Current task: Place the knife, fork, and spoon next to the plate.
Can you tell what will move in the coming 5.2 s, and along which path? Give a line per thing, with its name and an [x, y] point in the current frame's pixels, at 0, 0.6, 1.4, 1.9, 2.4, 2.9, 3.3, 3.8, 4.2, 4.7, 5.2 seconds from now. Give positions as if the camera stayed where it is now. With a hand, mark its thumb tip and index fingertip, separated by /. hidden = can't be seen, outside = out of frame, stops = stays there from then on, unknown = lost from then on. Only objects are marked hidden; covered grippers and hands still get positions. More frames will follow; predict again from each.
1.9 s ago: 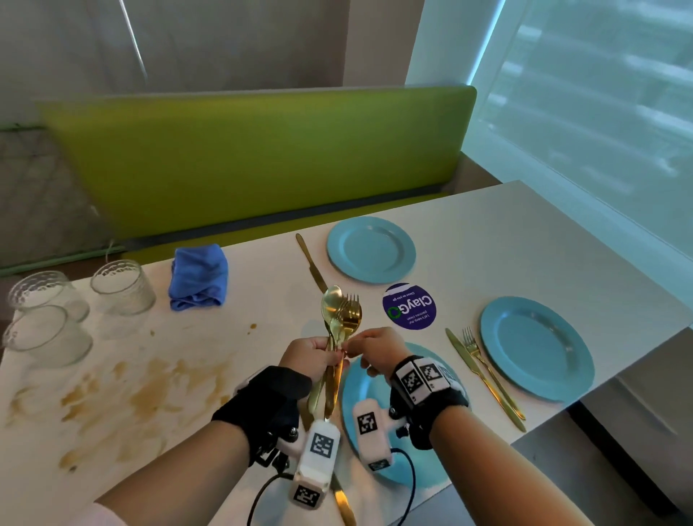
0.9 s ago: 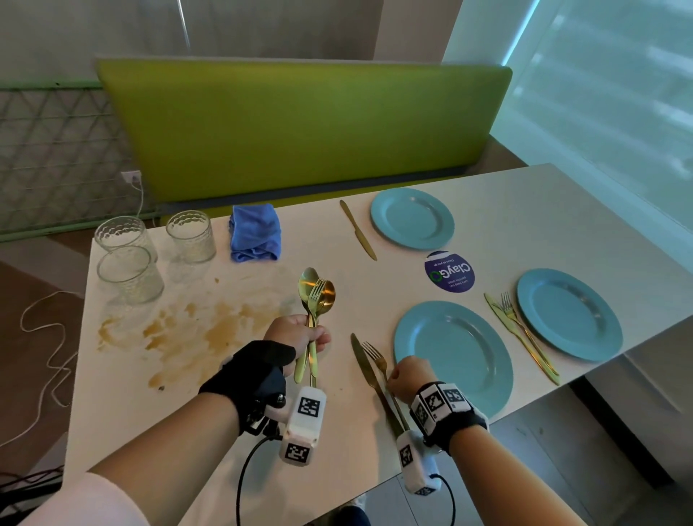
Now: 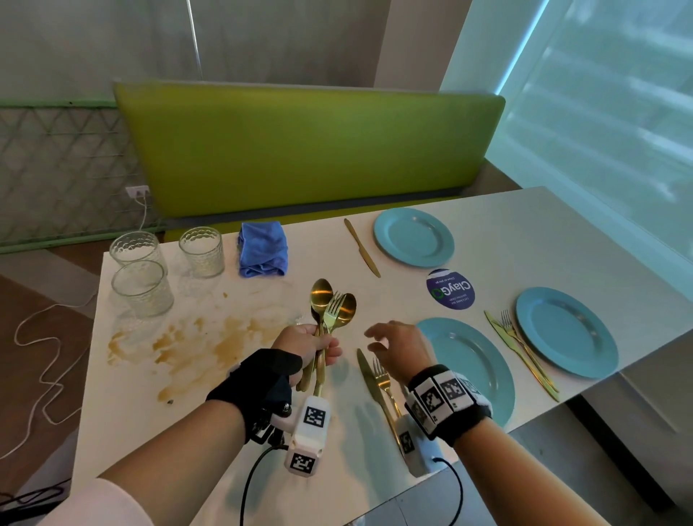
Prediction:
gold fork: [324, 343] [322, 312] [327, 293] [344, 287] [371, 242] [363, 241] [362, 237] [367, 242] stops
gold spoon: [326, 338] [328, 289] [334, 268] [318, 252] [305, 241] [300, 248] [304, 247] [340, 263] [403, 303] [498, 314] [512, 352]
gold spoon: [317, 331] [327, 278] [333, 250] [318, 232] [304, 221] [299, 228] [302, 227] [341, 244] [401, 287] [430, 305] [451, 281]
gold spoon: [316, 325] [321, 292] [324, 270] [306, 252] [293, 242] [288, 249] [292, 248] [327, 262] [379, 295] [398, 310] [416, 294]
left hand: [328, 336]/[335, 337] [337, 304]/[340, 303] [334, 277]/[340, 275] [320, 256]/[321, 253] [303, 243]/[302, 241] [298, 249]/[299, 248] [302, 250]/[304, 247] [332, 269]/[342, 267] [387, 307]/[393, 302] [410, 314]/[411, 312] [425, 297]/[430, 294]
right hand: [374, 343]/[365, 335] [339, 296]/[333, 299] [340, 278]/[334, 281] [352, 272]/[348, 275] [377, 238]/[379, 245] [371, 235]/[372, 240] [369, 227]/[369, 235] [341, 264]/[331, 270] [388, 300]/[392, 317] [488, 308]/[492, 317] [504, 353]/[505, 356]

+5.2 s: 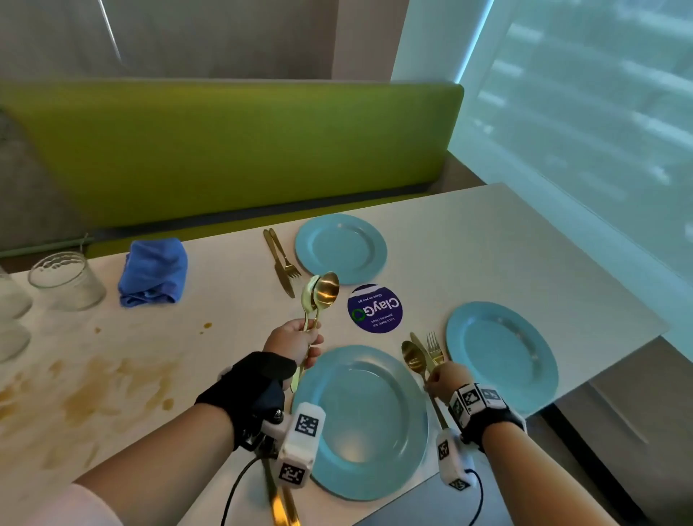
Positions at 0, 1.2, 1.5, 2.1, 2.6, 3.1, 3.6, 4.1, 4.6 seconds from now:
gold spoon: [311, 324] [400, 312] [444, 294] [506, 316] [546, 331] [546, 335] stops
gold spoon: [304, 326] [386, 315] [398, 302] [398, 288] [393, 283] [391, 283] [361, 284] [388, 231] [385, 229]
left hand: [314, 330]/[322, 325] [390, 320]/[399, 317] [403, 312]/[413, 308] [404, 295]/[404, 293] [398, 287]/[398, 284] [399, 286]/[391, 281] [370, 297]/[360, 276] [326, 245]/[303, 236] [288, 243]/[282, 241]
right hand: [424, 385]/[427, 387] [404, 310]/[400, 315] [433, 299]/[434, 303] unknown

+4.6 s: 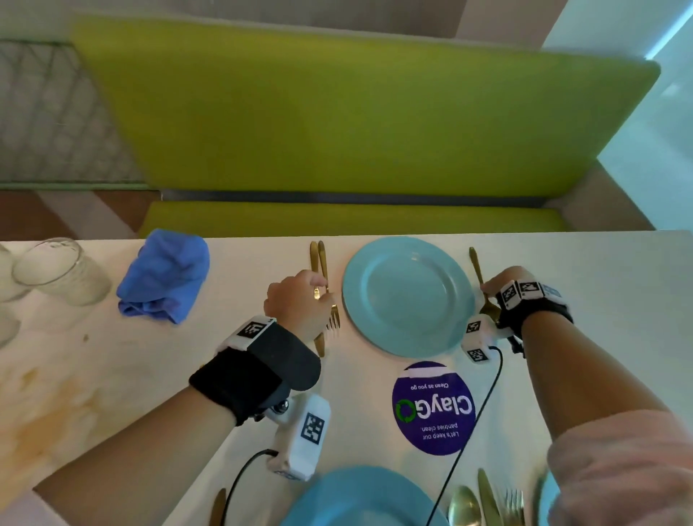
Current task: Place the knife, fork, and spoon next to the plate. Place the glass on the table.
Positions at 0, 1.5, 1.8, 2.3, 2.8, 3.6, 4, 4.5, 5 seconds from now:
clear drinking glass: hidden outside outside outside outside outside [63, 411] [375, 363] [432, 357]
clear drinking glass: [74, 271] [74, 271] [74, 271] [74, 271] [80, 270] [120, 320] [391, 522] [673, 465] [644, 408]
left hand: [331, 288]/[325, 279] [263, 363]/[266, 346] [44, 442]/[75, 405] outside outside outside [58, 505]/[95, 360] [393, 415]/[361, 329] [450, 400]/[421, 330]
right hand: [482, 296]/[490, 301] [373, 401]/[382, 384] [139, 463]/[189, 412] outside/[80, 317] [35, 301]/[114, 253] [61, 349]/[135, 303] outside/[408, 503] [625, 464]/outside [610, 404]/[669, 417]

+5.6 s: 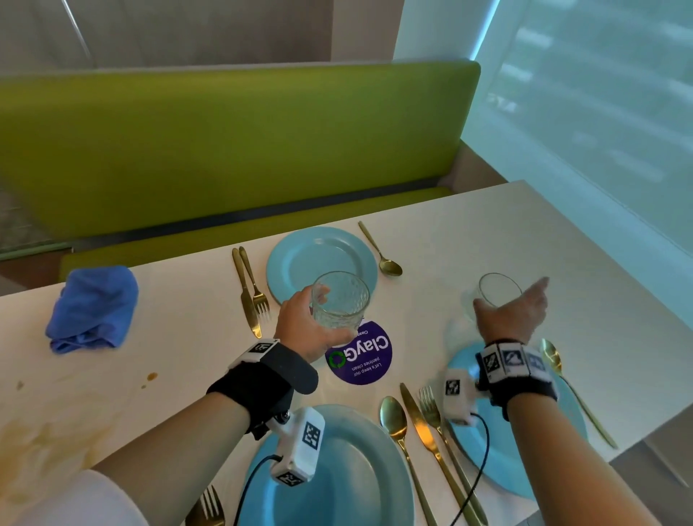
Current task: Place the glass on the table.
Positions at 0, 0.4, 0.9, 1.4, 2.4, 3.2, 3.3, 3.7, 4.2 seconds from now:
clear drinking glass: [339, 304] [353, 309] [379, 323] [389, 338] [382, 339] stops
clear drinking glass: outside outside outside outside outside outside outside [79, 400] [214, 397]
left hand: [360, 328]/[329, 288] [376, 343]/[337, 281] [369, 358]/[322, 285] [337, 354]/[292, 300] outside outside outside [47, 453]/[90, 358] [96, 409]/[93, 382]
right hand: [473, 298]/[540, 282] [358, 341]/[363, 291] [362, 342]/[383, 315] [372, 356]/[398, 336] [10, 426]/[45, 394] [6, 421]/[69, 368] outside/[55, 350] [59, 458]/[114, 365] [192, 434]/[238, 381]

